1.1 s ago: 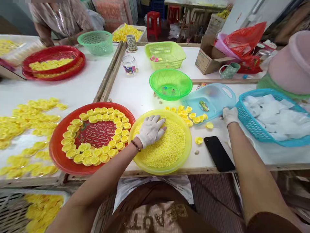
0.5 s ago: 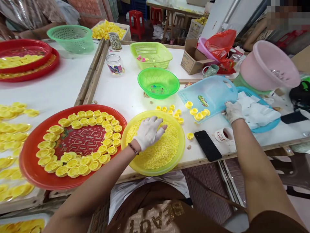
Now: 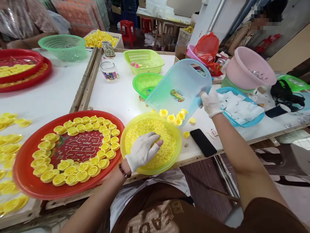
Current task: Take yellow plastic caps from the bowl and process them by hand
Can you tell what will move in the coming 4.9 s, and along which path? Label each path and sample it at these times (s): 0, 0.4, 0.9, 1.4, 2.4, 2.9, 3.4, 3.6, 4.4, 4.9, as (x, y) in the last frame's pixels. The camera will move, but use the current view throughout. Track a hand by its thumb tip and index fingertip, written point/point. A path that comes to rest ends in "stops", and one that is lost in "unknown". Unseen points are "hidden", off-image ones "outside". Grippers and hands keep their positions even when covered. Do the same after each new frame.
translucent blue cutting board: (179, 89) (159, 85) (198, 88) (186, 92) stops
bunch of yellow plastic caps: (174, 117) (156, 126) (156, 126) (156, 126) (156, 126) hidden hidden hidden hidden hidden
handful of yellow plastic caps: (166, 113) (166, 113) (166, 113) (166, 113) (161, 107) (157, 122) hidden hidden hidden hidden
handful of yellow plastic caps: hidden hidden hidden hidden (185, 130) (185, 130) (185, 130) (185, 130) (178, 114) (168, 122)
left hand: (160, 141)/(160, 139) (140, 119)/(138, 114) (144, 121)/(143, 118) (144, 122)/(144, 119) (139, 123)/(139, 116) (142, 123)/(142, 118) (141, 123)/(141, 114) (143, 122)/(143, 116) (143, 124)/(144, 119) (150, 126)/(147, 117)
right hand: (201, 92)/(202, 92) (183, 86)/(185, 80) (211, 88)/(211, 88) (182, 109)/(185, 106) (158, 108)/(156, 108) (153, 113)/(153, 110) (162, 102)/(156, 100) (173, 117)/(171, 110) (176, 116)/(176, 113) (165, 109)/(162, 103)

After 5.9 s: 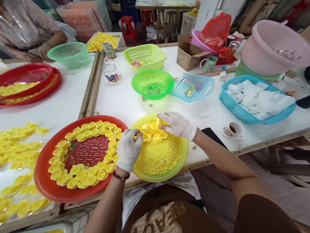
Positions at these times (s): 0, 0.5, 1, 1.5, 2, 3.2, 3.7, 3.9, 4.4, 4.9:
yellow plastic cap: hidden (138, 144) (151, 147) (155, 147) hidden hidden hidden hidden hidden hidden
left hand: (141, 133)/(140, 133) (139, 142)/(136, 143) (149, 145)/(149, 153) (152, 145)/(153, 150) (102, 146)/(103, 149) (144, 144)/(147, 137) (148, 138)/(146, 140) unknown
right hand: (162, 125)/(158, 118) (147, 160)/(149, 152) (153, 123)/(156, 135) (159, 118)/(159, 130) (162, 127)/(166, 135) (162, 122)/(163, 131) (161, 119)/(162, 127) (162, 119)/(164, 125) (157, 116)/(158, 125) (157, 119)/(157, 129)

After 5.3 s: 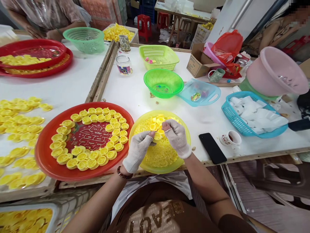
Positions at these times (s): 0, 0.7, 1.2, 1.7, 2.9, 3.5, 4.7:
left hand: (155, 133)/(157, 137) (103, 131)/(103, 134) (134, 124)/(134, 126) (155, 130)/(150, 133) (96, 133)/(97, 135) (145, 126)/(145, 128) (160, 133)/(157, 141)
right hand: (163, 124)/(165, 131) (164, 130)/(166, 136) (155, 149)/(160, 145) (171, 121)/(173, 130) (161, 144)/(163, 145) (158, 144)/(161, 147) (176, 113)/(174, 121)

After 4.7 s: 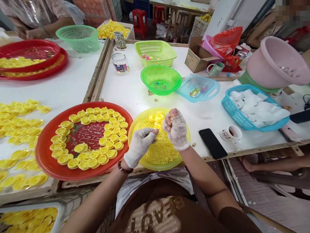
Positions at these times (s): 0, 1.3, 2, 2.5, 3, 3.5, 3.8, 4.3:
yellow plastic cap: (159, 135) (99, 126) (101, 124) (101, 124) (101, 124) (101, 124) hidden hidden
yellow plastic cap: hidden hidden hidden (159, 132) (160, 133) (152, 131) hidden hidden
left hand: (158, 131)/(156, 138) (96, 123)/(93, 130) (156, 125)/(155, 128) (158, 129)/(156, 133) (159, 128)/(157, 134) (152, 126)/(151, 132) (97, 124)/(97, 129) (97, 119)/(94, 119)
right hand: (174, 110)/(172, 118) (163, 142)/(161, 137) (166, 132)/(167, 137) (169, 108)/(167, 118) (172, 108)/(170, 116) (165, 125)/(166, 130) (166, 138)/(168, 141) (155, 149)/(159, 146)

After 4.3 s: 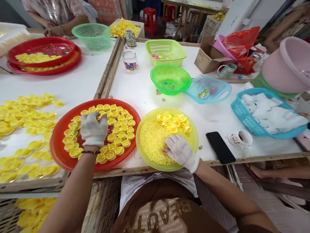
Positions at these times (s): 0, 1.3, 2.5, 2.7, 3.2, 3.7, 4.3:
yellow plastic cap: hidden hidden hidden hidden hidden (171, 132) (165, 130)
left hand: (108, 115)/(104, 115) (171, 129)/(169, 133) (84, 120)/(85, 122) (109, 114)/(109, 113) (158, 115)/(157, 115) (171, 130)/(169, 133) (163, 128)/(162, 130)
right hand: (162, 149)/(167, 146) (190, 107)/(183, 119) (171, 145)/(170, 144) (163, 152)/(166, 144) (174, 130)/(176, 136) (183, 108)/(179, 116) (180, 122)/(181, 127)

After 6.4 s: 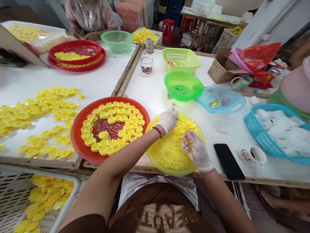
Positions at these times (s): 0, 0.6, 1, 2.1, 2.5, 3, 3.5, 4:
yellow plastic cap: hidden (178, 136) (178, 136) (176, 136) (173, 136) (118, 120) hidden hidden
left hand: (176, 117)/(176, 117) (178, 131)/(174, 137) (177, 131)/(173, 138) (174, 132)/(172, 136) (171, 132)/(171, 136) (115, 120)/(116, 123) (107, 113)/(105, 112) (171, 126)/(176, 124)
right hand: (189, 132)/(185, 136) (193, 113)/(188, 121) (197, 115)/(192, 123) (178, 134)/(178, 132) (177, 134)/(179, 134) (181, 138)/(181, 139) (169, 150)/(170, 145) (181, 137)/(181, 143)

